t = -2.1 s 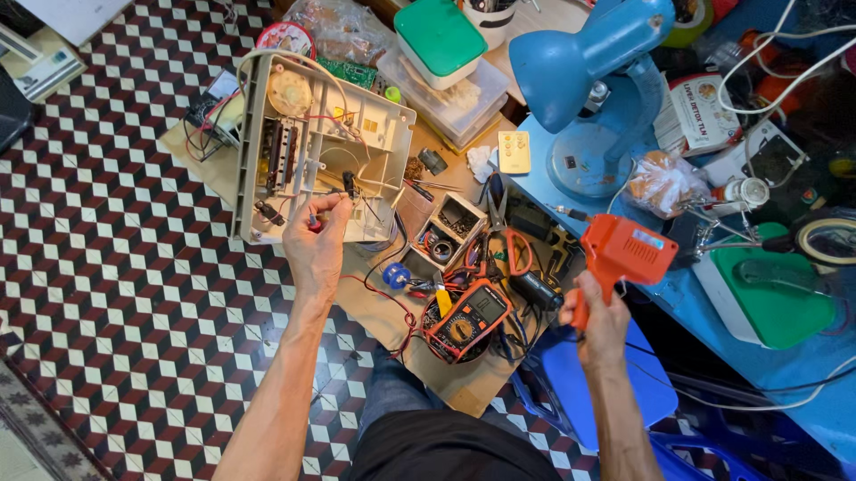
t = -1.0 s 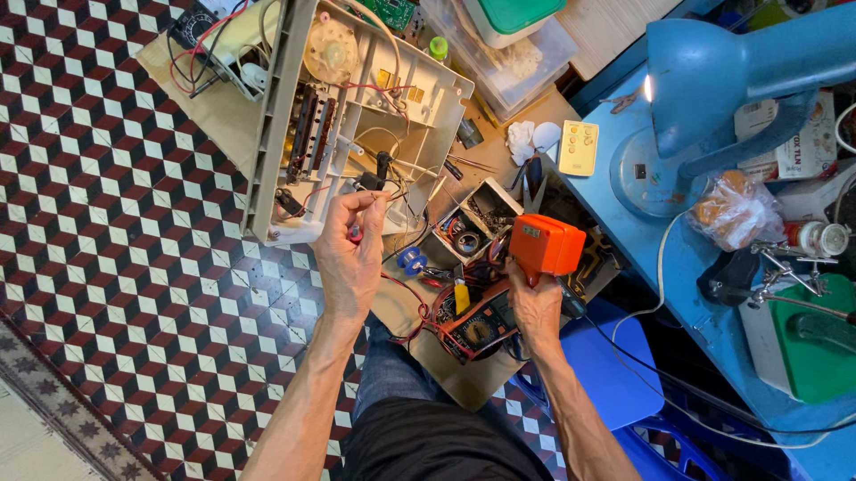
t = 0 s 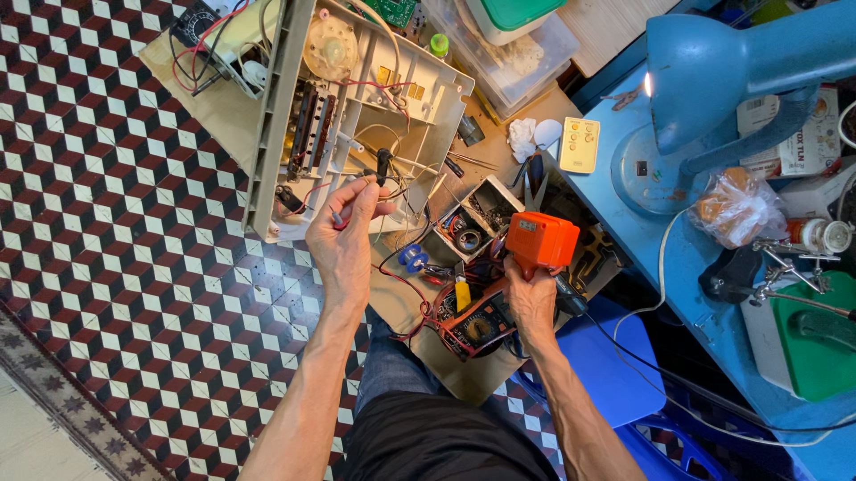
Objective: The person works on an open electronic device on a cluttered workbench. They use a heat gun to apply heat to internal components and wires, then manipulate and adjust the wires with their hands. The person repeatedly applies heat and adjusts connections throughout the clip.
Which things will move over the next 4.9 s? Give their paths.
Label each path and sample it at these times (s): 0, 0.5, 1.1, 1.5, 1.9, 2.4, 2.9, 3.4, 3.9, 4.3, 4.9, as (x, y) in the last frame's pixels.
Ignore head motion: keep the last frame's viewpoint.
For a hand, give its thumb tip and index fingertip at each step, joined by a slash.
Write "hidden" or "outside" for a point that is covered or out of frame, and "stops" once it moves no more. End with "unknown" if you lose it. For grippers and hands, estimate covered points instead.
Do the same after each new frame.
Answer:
orange soldering gun: (540, 244) (545, 251) (524, 243) (486, 241) (505, 255) (514, 265) (474, 196) (453, 177) (445, 178) (444, 178) (481, 220)
red multimeter probe: (340, 223) (339, 227) (342, 243) (335, 229) (338, 225) (337, 227) (337, 237) (330, 228) (331, 231) (330, 230) (326, 223)
thin white wire: (393, 194) (389, 192) (372, 186) (361, 176) (367, 177) (369, 178) (358, 174) (350, 169) (345, 173) (343, 171) (350, 179)
left hand: (369, 191)/(371, 181) (363, 191)/(363, 179) (333, 177)/(334, 173) (342, 179)/(341, 171) (346, 182)/(344, 173) (348, 181)/(345, 174) (329, 172)/(328, 166) (325, 171)/(323, 164) (324, 174)/(322, 170) (324, 172)/(323, 166) (327, 174)/(324, 188)
right hand: (508, 259)/(511, 270) (511, 270)/(512, 279) (467, 271)/(472, 262) (431, 276)/(436, 265) (441, 289)/(449, 267) (452, 294)/(460, 273) (427, 228)/(428, 216) (410, 208)/(406, 194) (401, 209)/(398, 200) (400, 207)/(397, 198) (436, 242)/(431, 226)

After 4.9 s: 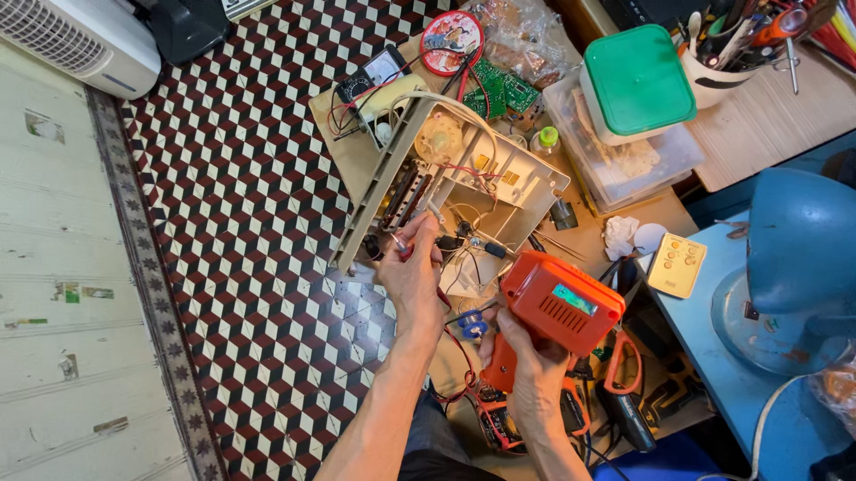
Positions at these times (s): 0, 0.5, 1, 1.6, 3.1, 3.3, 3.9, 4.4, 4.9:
orange soldering gun: (558, 307) (556, 297) (558, 287) (548, 283) (535, 270) (536, 269) (537, 268) stops
red multimeter probe: (415, 262) (417, 276) (434, 297) (432, 293) (429, 291) (427, 292) (432, 293) (449, 295) (449, 295)
right hand: (505, 313)/(507, 295) (510, 306)/(507, 289) (513, 296)/(508, 282) (502, 299)/(498, 283) (486, 285)/(488, 275) (486, 285)/(488, 275) (489, 286)/(492, 275) (487, 286)/(489, 286) (491, 282)/(495, 276)

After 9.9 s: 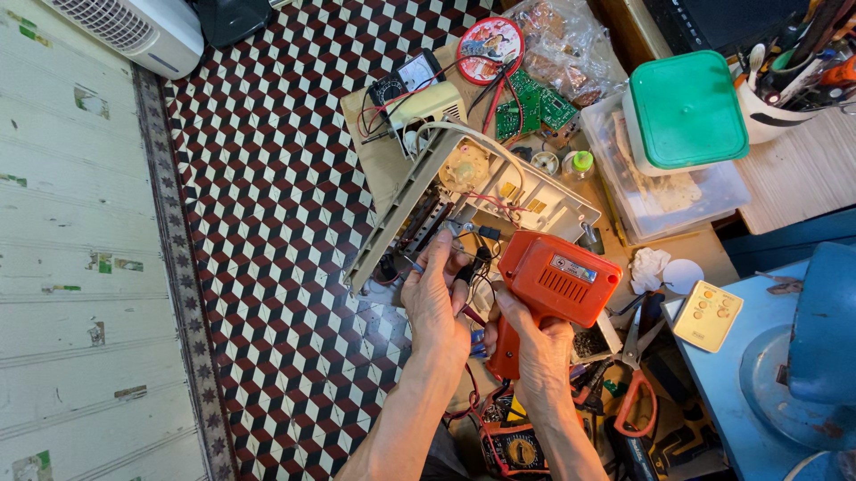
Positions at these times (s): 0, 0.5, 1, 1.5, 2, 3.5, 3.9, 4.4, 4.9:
orange soldering gun: (555, 282) (556, 282) (556, 283) (556, 283) (559, 285) (671, 436) (638, 386) (634, 384) (629, 380)
thin white wire: (457, 234) (459, 234) (459, 232) (461, 231) (462, 231) (459, 215) stops
left hand: (442, 236)/(445, 246) (442, 235)/(443, 250) (443, 236)/(443, 247) (443, 236)/(447, 242) (444, 235)/(446, 245) (446, 219)/(448, 228) (448, 221)/(448, 236) stops
right hand: (504, 297)/(504, 288) (505, 298)/(505, 289) (506, 296)/(503, 289) (505, 299)/(505, 294) (507, 299)/(504, 292) (616, 419)/(621, 410) (594, 384)/(610, 387) (589, 382)/(604, 389) (587, 382)/(603, 386)

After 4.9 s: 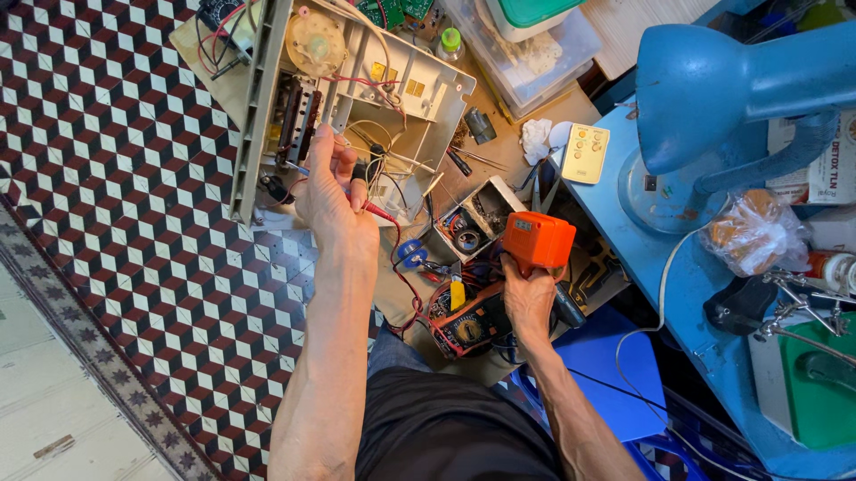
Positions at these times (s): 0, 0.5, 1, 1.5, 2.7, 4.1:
orange soldering gun: (536, 243) (566, 290) (578, 323) (573, 322) (547, 341) (520, 316)
red multimeter probe: (368, 207) (366, 197) (374, 190) (380, 191) (412, 217) (437, 176)
thin white wire: (349, 138) (349, 124) (361, 116) (371, 119) (359, 115) (389, 128)
left hand: (320, 128)/(329, 148) (313, 122)/(313, 146) (320, 124)/(324, 145) (329, 131)/(330, 142) (412, 240)/(403, 223) (350, 142)/(354, 114)
right hand: (505, 258)/(520, 258) (521, 296)/(525, 289) (530, 326)/(531, 320) (526, 327)/(531, 317) (501, 342)/(506, 331) (466, 307)/(481, 289)

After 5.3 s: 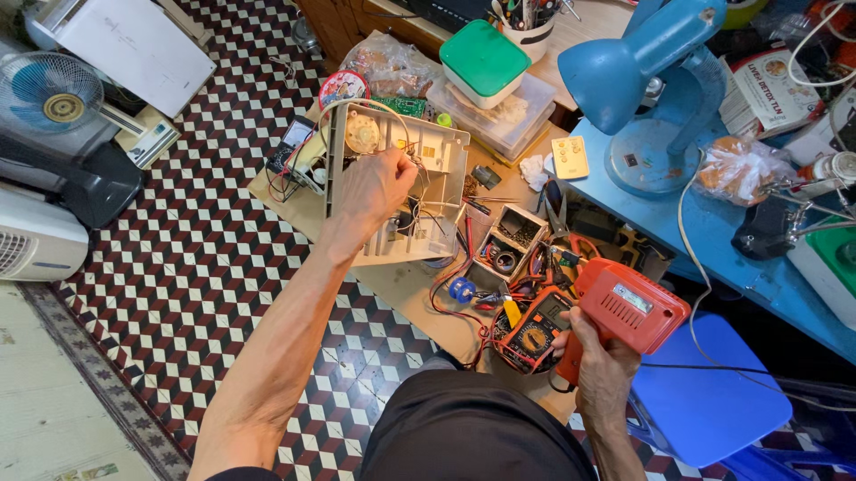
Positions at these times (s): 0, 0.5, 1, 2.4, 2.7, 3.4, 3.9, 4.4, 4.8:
orange soldering gun: (626, 310) (625, 319) (628, 318) (613, 298) (614, 305) (615, 292) (620, 294) (649, 306) (676, 241)
thin white wire: (421, 171) (449, 185) (445, 185) (444, 156) (459, 145) (464, 152) (446, 167) (464, 174) (464, 174)
left hand: (414, 167)/(404, 169) (458, 182)/(445, 162) (452, 172)/(452, 165) (423, 156)/(415, 157) (430, 153)/(420, 152) (435, 184)/(436, 160) (420, 184)/(416, 182) (478, 283)/(460, 310) (509, 351)/(495, 365)
right hand: (579, 315)/(580, 303) (578, 321)/(581, 310) (579, 323)/(583, 311) (573, 302)/(570, 300) (576, 309)/(574, 306) (575, 297)/(573, 294) (576, 300)/(579, 295) (612, 307)/(596, 312) (655, 250)/(640, 259)

